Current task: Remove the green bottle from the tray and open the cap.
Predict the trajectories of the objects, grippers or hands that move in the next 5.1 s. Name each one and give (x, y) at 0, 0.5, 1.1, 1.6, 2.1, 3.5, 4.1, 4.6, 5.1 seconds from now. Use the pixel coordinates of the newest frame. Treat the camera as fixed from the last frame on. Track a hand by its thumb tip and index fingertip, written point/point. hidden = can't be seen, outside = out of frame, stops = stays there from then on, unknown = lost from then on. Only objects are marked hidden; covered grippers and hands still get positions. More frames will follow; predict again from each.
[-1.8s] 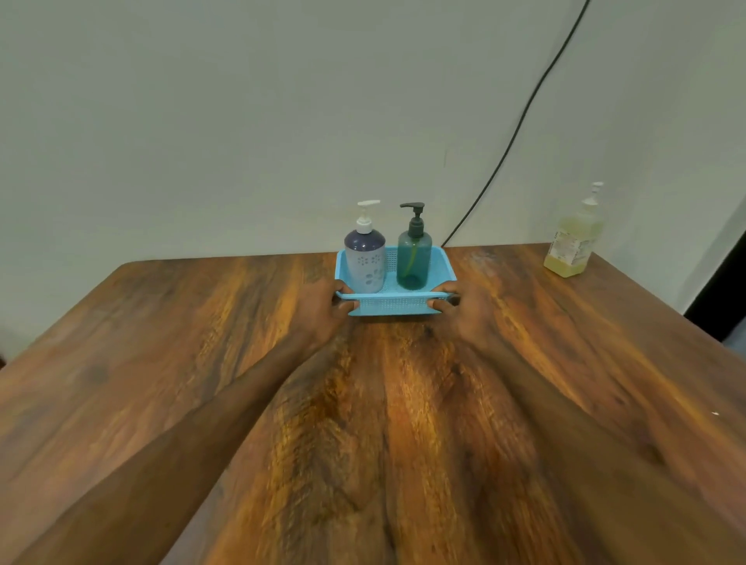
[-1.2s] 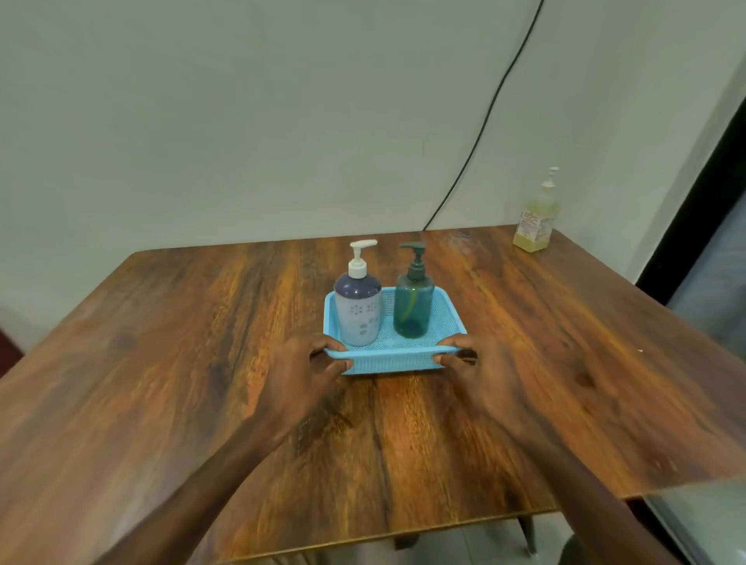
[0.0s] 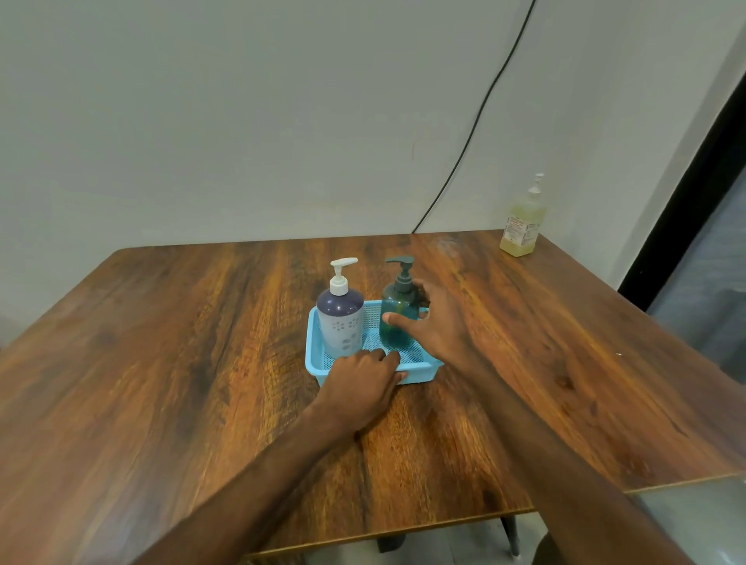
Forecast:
green bottle: (399, 312) (489, 361) (482, 391) (481, 380) (476, 395) stops
green pump cap with tube: (403, 270) (511, 313) (488, 337) (488, 342) (480, 347) (490, 344) (492, 341) (493, 337) (501, 328)
left hand: (405, 369)/(392, 361) (404, 368)/(388, 370) (437, 381)/(425, 338) (508, 402)/(489, 347) (494, 409)/(483, 353) (508, 412)/(488, 351) (506, 410)/(488, 355) (506, 410)/(487, 352) (508, 411)/(485, 357)
right hand: (385, 318)/(405, 287) (473, 367)/(505, 320) (464, 398)/(500, 347) (473, 363)/(491, 344) (482, 368)/(474, 342) (494, 363)/(501, 330) (474, 364)/(488, 331) (485, 363)/(497, 330) (496, 348)/(506, 322)

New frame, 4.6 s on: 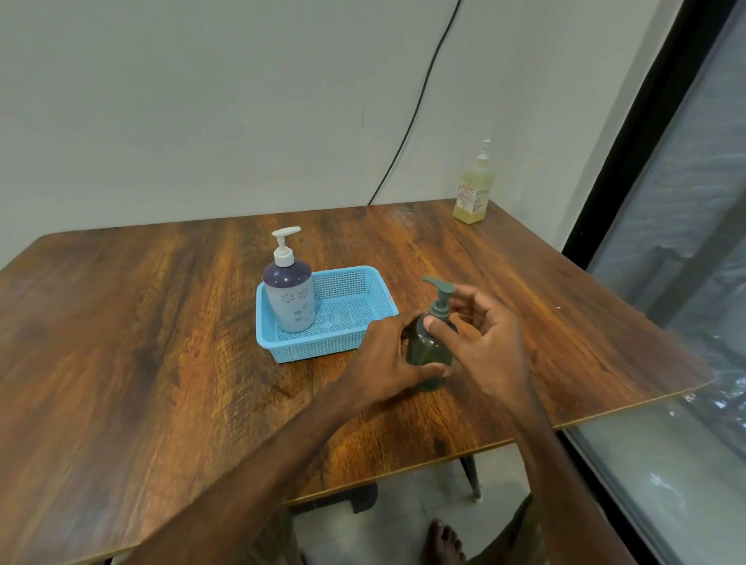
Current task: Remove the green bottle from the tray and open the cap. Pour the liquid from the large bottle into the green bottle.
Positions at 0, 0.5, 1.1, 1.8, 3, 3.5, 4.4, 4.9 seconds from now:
green pump cap with tube: (442, 298) (448, 288) (506, 186) (452, 345) (444, 352) stops
large translucent soap bottle: (473, 193) (473, 193) (473, 193) (473, 193) (473, 193) (474, 191) (539, 230) (533, 361)
white pump cap with tube: (484, 150) (484, 150) (484, 150) (484, 150) (484, 150) (483, 148) (608, 136) (605, 300)
left hand: (452, 365)/(435, 312) (454, 364)/(433, 317) (452, 366)/(431, 310) (466, 358)/(423, 286) (432, 276)/(427, 258) (429, 279)/(421, 260) (454, 228)/(449, 221) (402, 340)/(405, 340)
right hand: (430, 321)/(441, 289) (439, 306)/(448, 280) (504, 190)/(512, 177) (453, 334)/(463, 347) (455, 195)/(498, 181) (458, 193)/(484, 188) (524, 251)/(539, 254) (495, 370)/(538, 336)

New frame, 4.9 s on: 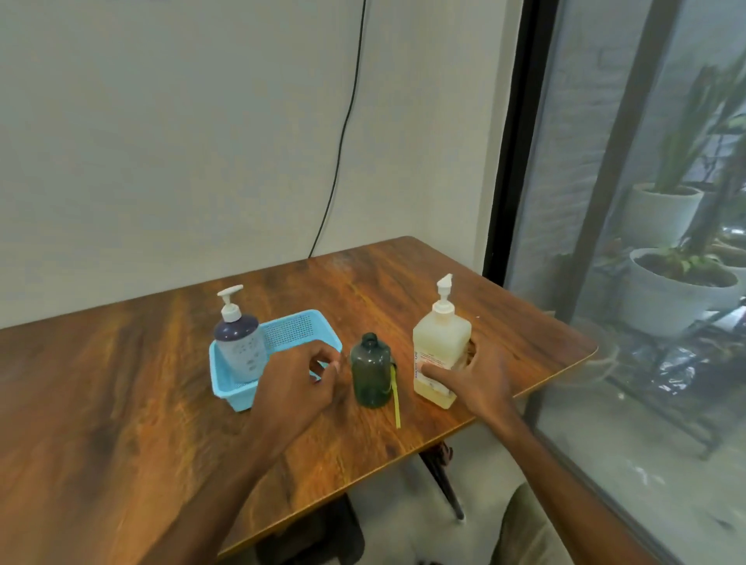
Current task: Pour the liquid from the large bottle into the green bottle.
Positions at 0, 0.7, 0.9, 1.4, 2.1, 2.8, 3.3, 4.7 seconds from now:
large translucent soap bottle: (441, 358) (422, 351) (430, 344) (446, 346) (452, 346) (451, 352) (454, 350) (447, 354)
white pump cap with tube: (444, 296) (410, 300) (418, 298) (437, 285) (442, 291) (446, 296) (448, 294) (448, 303)
left hand: (339, 364)/(341, 362) (444, 400)/(421, 341) (443, 362)/(421, 306) (455, 312)/(454, 312) (454, 322)/(451, 306) (452, 322)/(452, 307) (459, 314)/(458, 305) (468, 316)/(439, 299)
right hand: (421, 374)/(449, 339) (428, 366)/(452, 327) (441, 369)/(452, 327) (435, 369)/(448, 323) (432, 367)/(452, 320) stops

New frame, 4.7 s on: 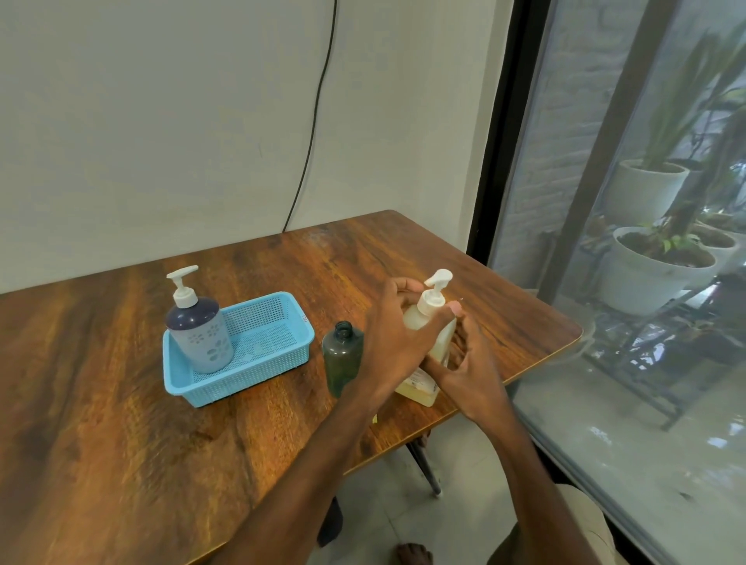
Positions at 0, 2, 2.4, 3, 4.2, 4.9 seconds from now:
large translucent soap bottle: (431, 353) (424, 351) (423, 350) (422, 350) (412, 356) (413, 358)
white pump cap with tube: (434, 292) hidden hidden (396, 295) stops
right hand: (410, 355)/(435, 308) (409, 360)/(439, 309) (408, 360)/(438, 308) (407, 358)/(440, 306) (395, 365)/(432, 316) (393, 386)/(419, 324)

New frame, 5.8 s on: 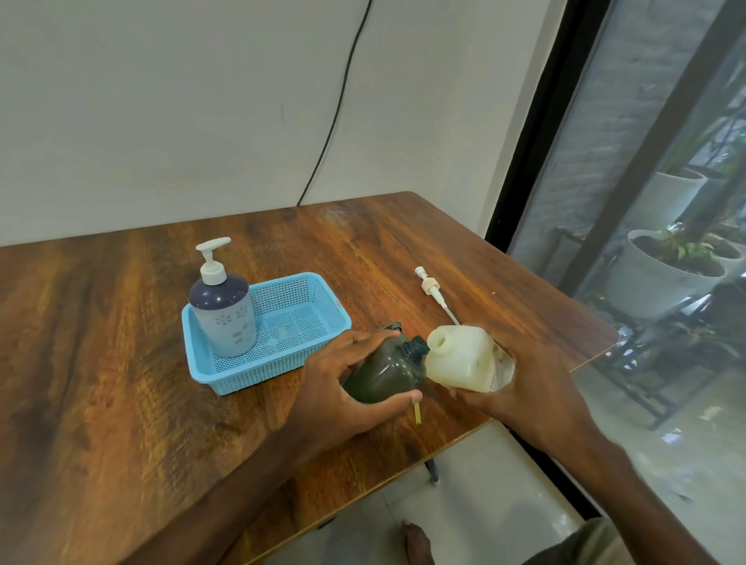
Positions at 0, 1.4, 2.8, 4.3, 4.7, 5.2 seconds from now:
large translucent soap bottle: (470, 359) (464, 345) (452, 330) (453, 328) stops
left hand: (418, 396)/(399, 328) (416, 392)/(393, 328) (412, 382)/(385, 322) stops
right hand: (456, 400)/(469, 328) (462, 386)/(465, 310) (452, 365)/(449, 293) (456, 360)/(443, 290) (455, 357)/(442, 288) (452, 353)/(439, 287)

